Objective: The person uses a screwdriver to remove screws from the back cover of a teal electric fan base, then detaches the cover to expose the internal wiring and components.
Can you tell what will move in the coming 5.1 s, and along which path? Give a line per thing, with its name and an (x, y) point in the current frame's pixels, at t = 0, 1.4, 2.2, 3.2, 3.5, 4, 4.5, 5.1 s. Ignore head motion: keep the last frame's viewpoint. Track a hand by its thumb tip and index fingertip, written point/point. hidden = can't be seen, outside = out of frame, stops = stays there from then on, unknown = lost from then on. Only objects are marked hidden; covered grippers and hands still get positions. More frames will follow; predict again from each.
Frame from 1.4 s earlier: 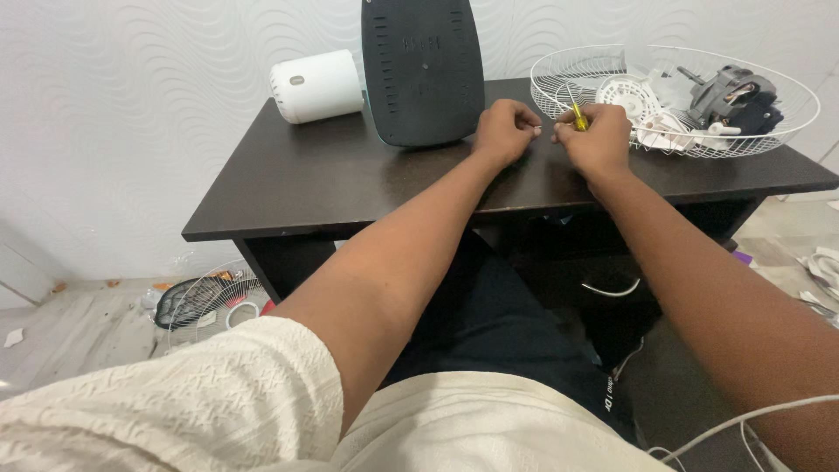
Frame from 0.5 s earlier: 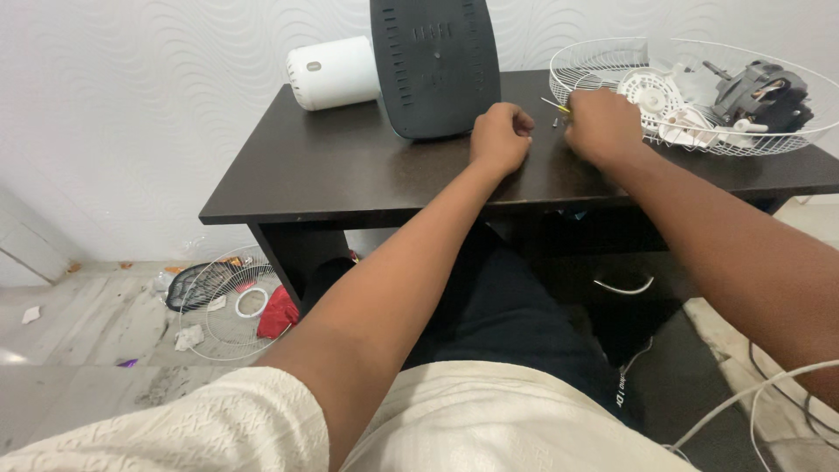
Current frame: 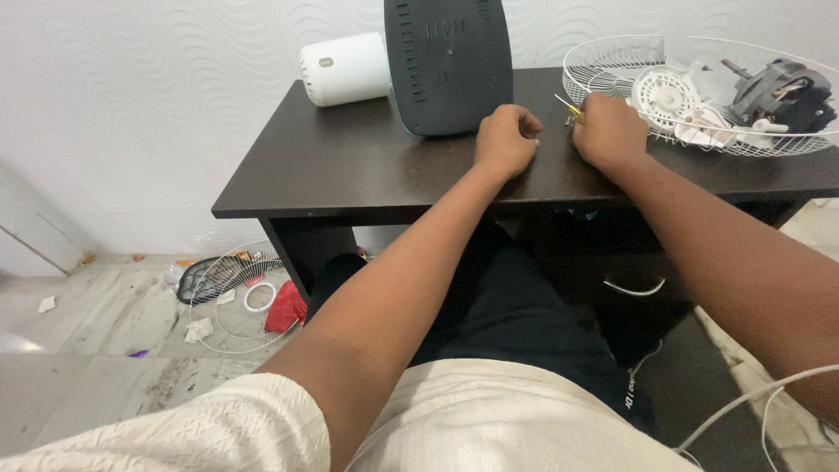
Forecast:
teal fan base with black cover and white motor housing: (448, 51) (470, 56) (472, 66) (451, 63) stops
yellow-handled screwdriver: (574, 111) (564, 109) (548, 119) (533, 119) stops
small silver screw: hidden (537, 52) (537, 52) (504, 115) stops
left hand: (533, 142)/(536, 129) (423, 45)/(408, 31) (441, 117)/(407, 90) (426, 99)/(394, 85) (426, 102)/(397, 88) stops
right hand: (577, 123)/(584, 112) (554, 121)/(568, 121) (548, 122)/(552, 119) (525, 125)/(531, 120) (526, 125)/(532, 120) (527, 126)/(531, 120) (528, 113)/(538, 120) (523, 119)/(531, 115)

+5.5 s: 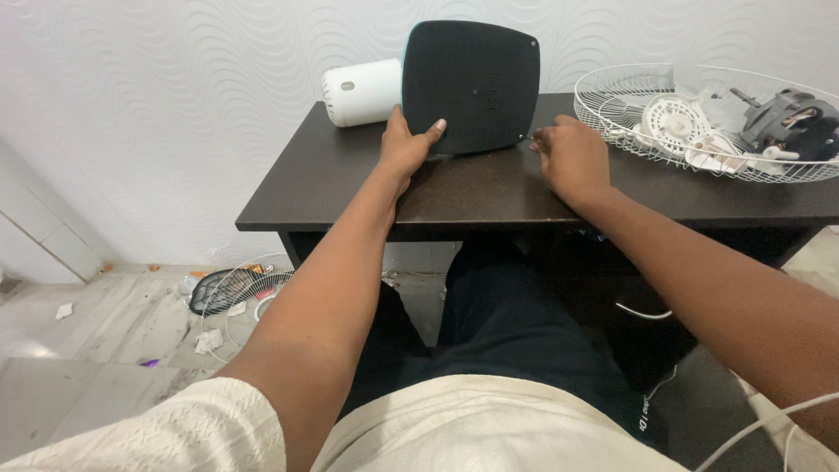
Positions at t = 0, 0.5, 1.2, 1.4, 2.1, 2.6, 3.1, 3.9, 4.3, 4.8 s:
yellow-handled screwdriver: (537, 143) (538, 142) (541, 144) (540, 143) (544, 134) (548, 137) (552, 135) (550, 141) (549, 135) (545, 136)
left hand: (443, 125)/(416, 108) (443, 126)/(415, 110) (446, 126)/(422, 110) (447, 127)/(424, 110) (449, 129)/(424, 109) (449, 131)/(423, 109) (451, 133)/(424, 108) (533, 127)/(539, 143) (544, 125)/(550, 142) (546, 125)/(546, 139)
right hand: (535, 147)/(535, 138) (539, 147)/(536, 139) (536, 146)/(543, 141) (538, 145)/(543, 143) (538, 134)/(546, 136) (543, 138)/(552, 136) (543, 140)/(549, 134) (548, 149)/(543, 133) (556, 144)/(550, 122) (561, 134)/(569, 164)

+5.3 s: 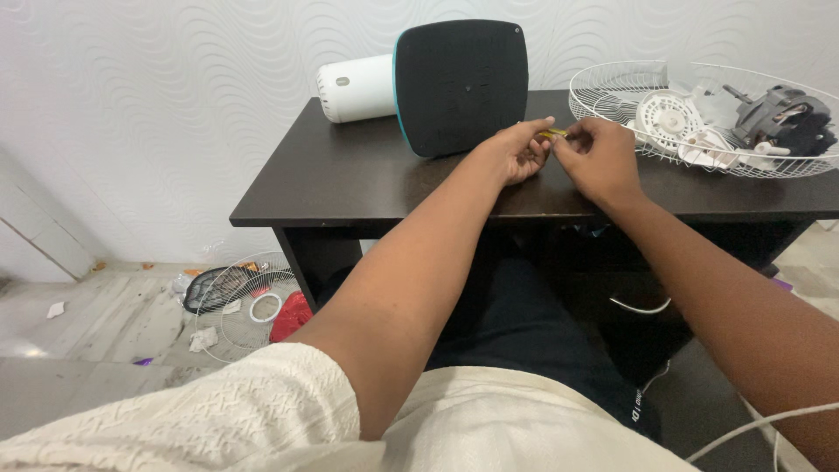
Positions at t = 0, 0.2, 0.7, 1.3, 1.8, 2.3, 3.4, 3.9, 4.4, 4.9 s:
yellow-handled screwdriver: (544, 132) (540, 134) (536, 135) (548, 133) (542, 135) (547, 132) (544, 135) (541, 136) (538, 138) (512, 101)
left hand: (550, 119)/(548, 135) (546, 123)/(548, 135) (548, 129)/(549, 135) (547, 126)/(547, 138) (542, 126)/(547, 139) (552, 120)/(551, 137) (549, 122)/(550, 140) (544, 126)/(547, 143) (546, 131)/(548, 140) (520, 117)/(518, 129)
right hand: (556, 140)/(568, 139) (555, 131)/(564, 152) (554, 137)/(572, 142) (557, 146)/(567, 131) (557, 134)/(567, 151) (557, 144)/(564, 129) (553, 148)/(564, 136) (554, 148)/(563, 136) (557, 146)/(564, 140) (543, 138)/(544, 139)

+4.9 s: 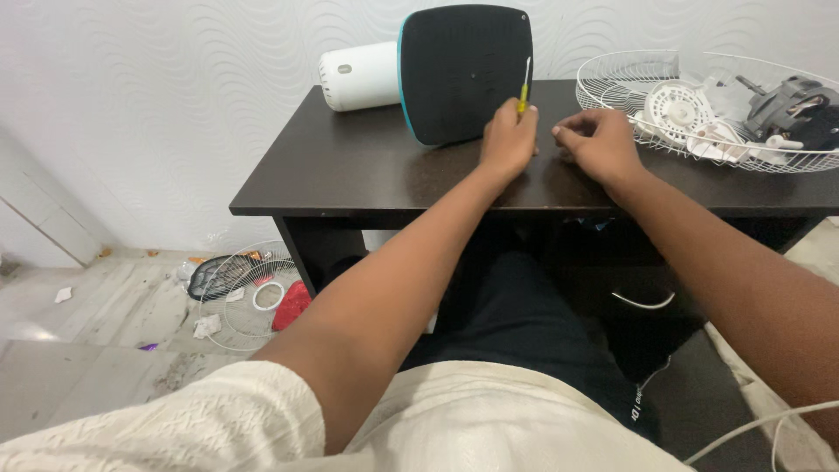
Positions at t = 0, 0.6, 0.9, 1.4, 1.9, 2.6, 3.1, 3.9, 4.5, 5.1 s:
yellow-handled screwdriver: (524, 92) (392, 69) (389, 75) (391, 86) (393, 89) (393, 91) (388, 91) (539, 116) (551, 94) (552, 96)
small silver screw: hidden (530, 108) (525, 109) (532, 106) (605, 104) (599, 137) (595, 138) hidden hidden hidden
left hand: (532, 108)/(530, 120) (419, 82)/(398, 90) (417, 90)/(393, 92) (419, 101)/(389, 94) (418, 107)/(391, 97) (420, 110)/(390, 99) (417, 105)/(388, 98) (472, 124)/(438, 78) (431, 94)/(405, 64) (414, 7)/(398, 12)
right hand: (556, 130)/(558, 131) (533, 104)/(543, 104) (527, 107)/(533, 112) (534, 103)/(535, 94) (617, 105)/(617, 99) (612, 140)/(608, 128) (613, 135)/(611, 122) (533, 92)/(524, 115) (550, 85)/(532, 108) (546, 90)/(537, 100)

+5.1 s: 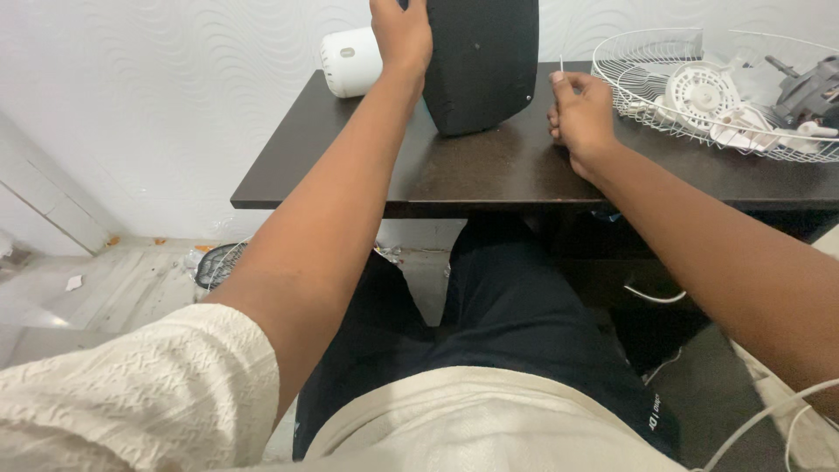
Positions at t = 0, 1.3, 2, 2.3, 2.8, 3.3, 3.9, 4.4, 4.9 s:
yellow-handled screwdriver: (562, 81) (553, 111) (559, 113) (551, 114) stops
left hand: outside (468, 94)/(426, 66) (465, 93)/(439, 70) stops
right hand: (556, 75)/(547, 85) (558, 105)/(558, 115) (548, 114)/(550, 103) (547, 120)/(547, 111) (540, 114)/(555, 108) (550, 121)/(548, 111) (542, 118)/(556, 113) stops

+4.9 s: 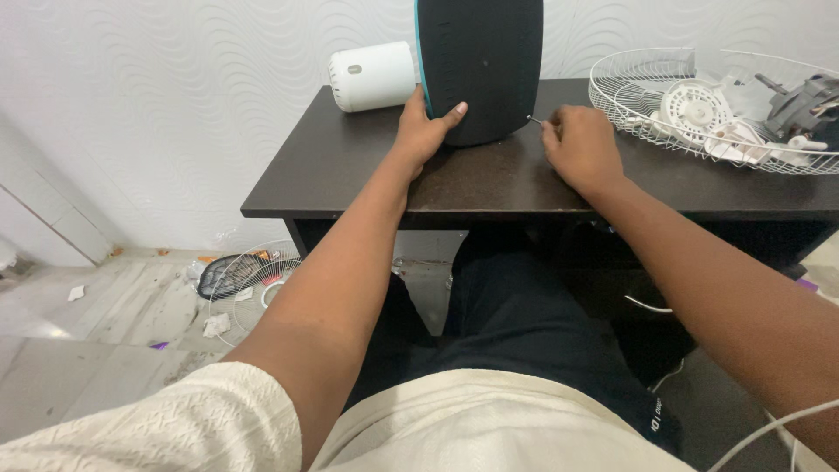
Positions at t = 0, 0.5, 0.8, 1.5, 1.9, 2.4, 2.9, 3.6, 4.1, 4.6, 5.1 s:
yellow-handled screwdriver: (548, 127) (550, 128) (552, 129) (555, 132) (553, 104) (545, 108) (541, 107) (556, 103) stops
right hand: (544, 126)/(554, 125) (544, 132)/(551, 124) (546, 129)/(554, 128) (552, 135)/(561, 128) (530, 122)/(546, 118) (528, 119)/(537, 121) (532, 124)/(539, 118) (532, 123)/(542, 120) (535, 126)/(540, 120) (528, 118)/(545, 124) (535, 126)/(543, 122)

